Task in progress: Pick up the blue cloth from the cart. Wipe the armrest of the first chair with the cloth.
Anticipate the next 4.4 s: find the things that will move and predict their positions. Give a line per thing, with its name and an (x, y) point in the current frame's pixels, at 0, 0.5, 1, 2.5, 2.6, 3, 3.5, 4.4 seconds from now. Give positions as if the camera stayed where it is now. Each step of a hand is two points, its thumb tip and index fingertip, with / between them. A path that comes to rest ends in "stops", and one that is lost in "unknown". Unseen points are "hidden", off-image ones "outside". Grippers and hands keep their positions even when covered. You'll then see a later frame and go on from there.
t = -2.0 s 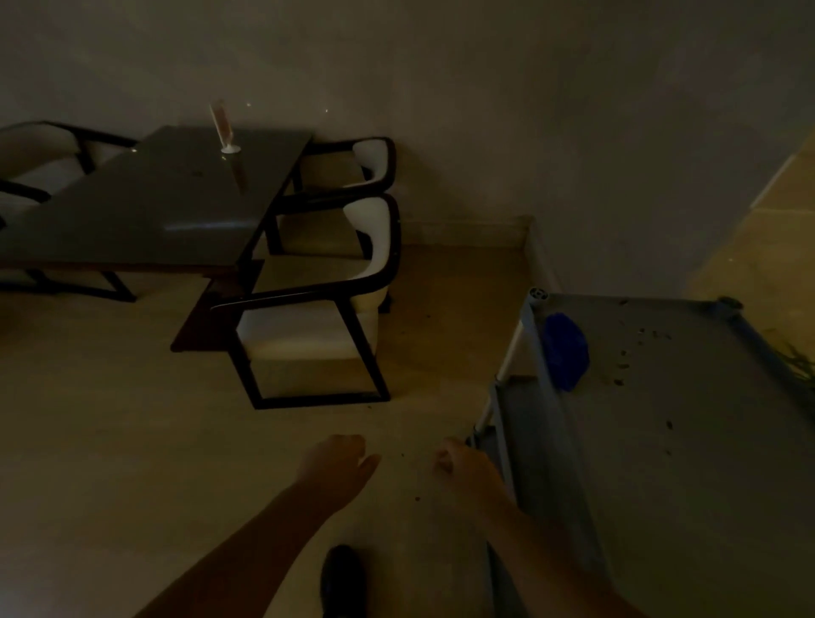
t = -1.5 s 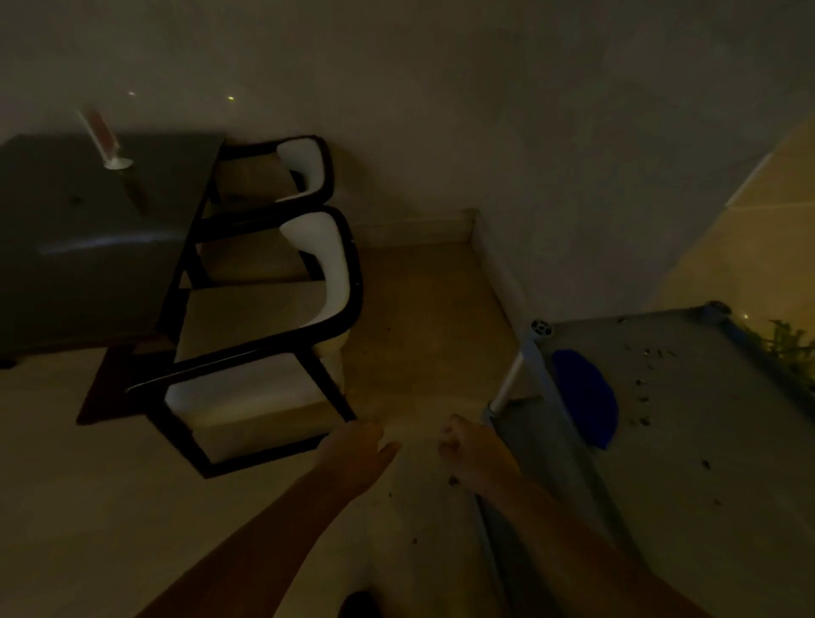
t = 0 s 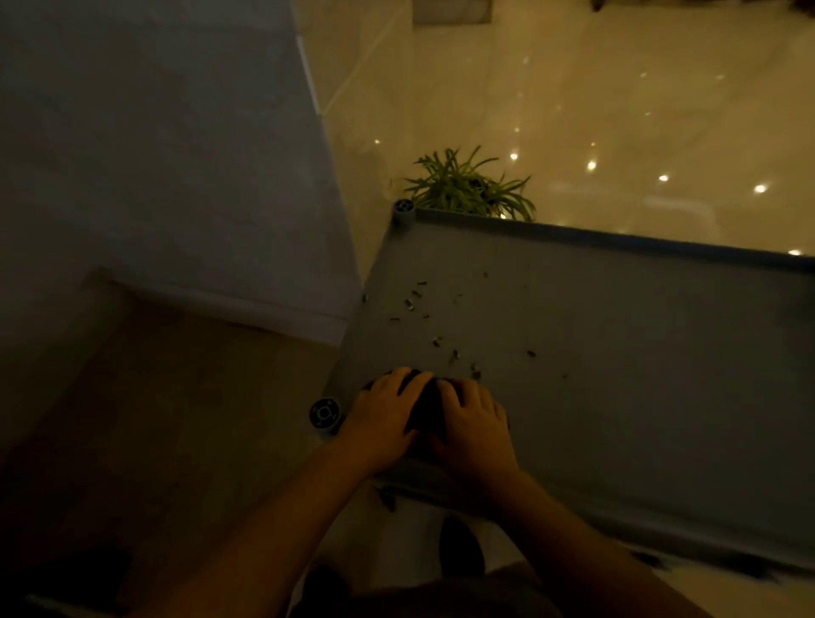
blue cloth: (428, 404) (429, 416) (325, 396) (14, 617) outside outside outside outside
left hand: (420, 424)/(426, 370) (404, 405)/(409, 381) (303, 416)/(293, 392) outside outside outside outside outside
right hand: (422, 426)/(439, 378) (428, 431)/(442, 393) (332, 404)/(328, 386) unknown

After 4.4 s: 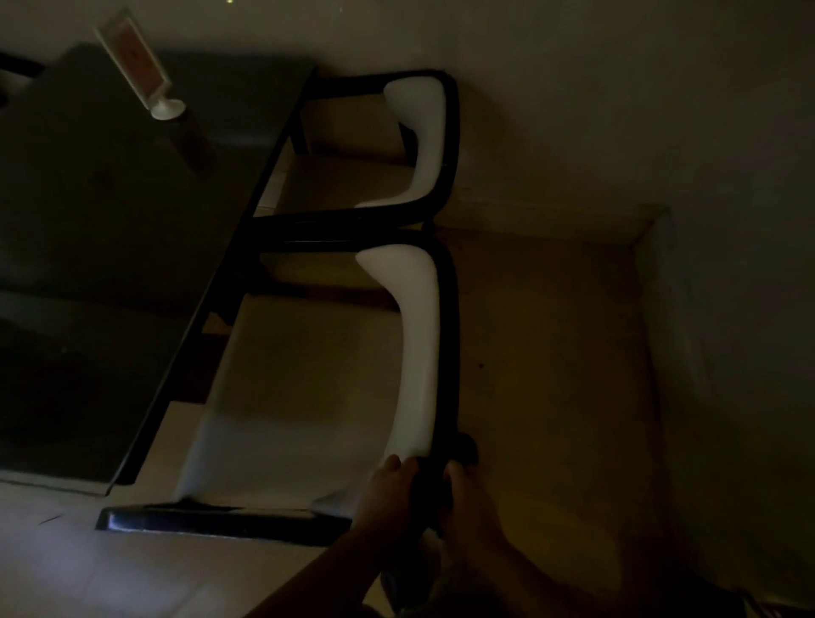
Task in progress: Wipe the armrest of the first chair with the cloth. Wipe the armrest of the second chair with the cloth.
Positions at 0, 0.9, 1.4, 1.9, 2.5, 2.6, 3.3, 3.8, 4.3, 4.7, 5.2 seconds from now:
blue cloth: (434, 478) (452, 349) (443, 243) (468, 261) (521, 394) (526, 384) (557, 216) (478, 162) (441, 177) (452, 140) (451, 74)
left hand: (425, 497)/(425, 478) (448, 348)/(444, 341) (426, 242)/(427, 241) (440, 264)/(444, 262) (478, 397)/(490, 391) (488, 388)/(498, 378) (527, 229)/(531, 220) (457, 176)/(464, 161) (431, 179)/(427, 179) (444, 136)/(442, 138) (446, 68)/(444, 65)
right hand: (430, 485)/(438, 487) (448, 343)/(455, 342) (445, 245)/(453, 238) (470, 266)/(485, 262) (531, 403)/(552, 403) (534, 392)/(560, 392) (565, 219)/(584, 209) (481, 165)/(491, 164) (441, 181)/(448, 173) (446, 141)/(455, 145) (450, 75)/(457, 77)

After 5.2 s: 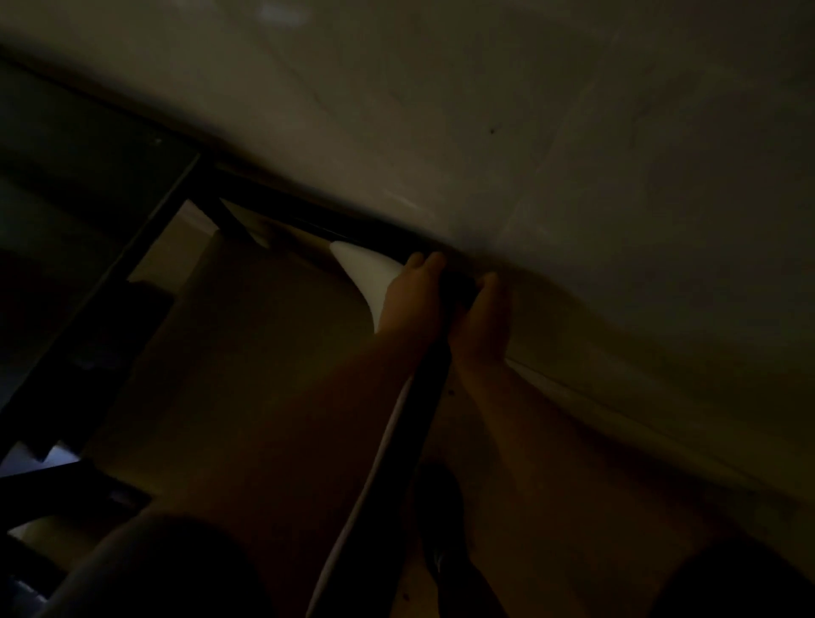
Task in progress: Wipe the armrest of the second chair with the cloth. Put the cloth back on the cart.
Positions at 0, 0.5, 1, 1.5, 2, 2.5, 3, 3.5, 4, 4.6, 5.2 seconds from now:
blue cloth: (458, 291) (451, 298) (373, 544) outside (370, 568) (446, 332) (449, 256) (435, 390) outside hidden hidden
left hand: (448, 284)/(449, 271) (436, 302)/(445, 291) (357, 561)/(366, 526) outside (360, 563)/(353, 549) (442, 326)/(431, 325) (443, 247)/(432, 226) (413, 384)/(420, 368) outside unknown
right hand: (458, 291)/(474, 291) (448, 304)/(458, 293) (359, 550)/(381, 508) outside (356, 564)/(375, 548) (439, 331)/(452, 334) (462, 255)/(470, 250) (421, 387)/(437, 380) outside unknown

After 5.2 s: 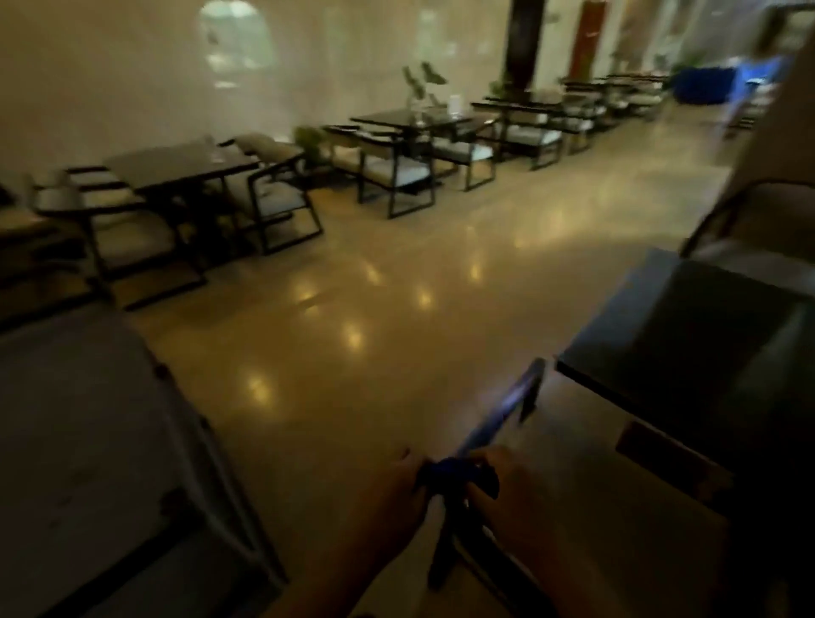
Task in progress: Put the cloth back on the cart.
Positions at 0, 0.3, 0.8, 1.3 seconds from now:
blue cloth: (455, 477) (295, 409) (123, 415) (128, 464)
left hand: (434, 472)/(433, 471) (280, 406)/(279, 414) (110, 427)/(101, 441) (120, 477)/(121, 489)
right hand: (462, 483)/(464, 459) (298, 410)/(305, 405) (122, 407)/(131, 403) (114, 458)/(104, 459)

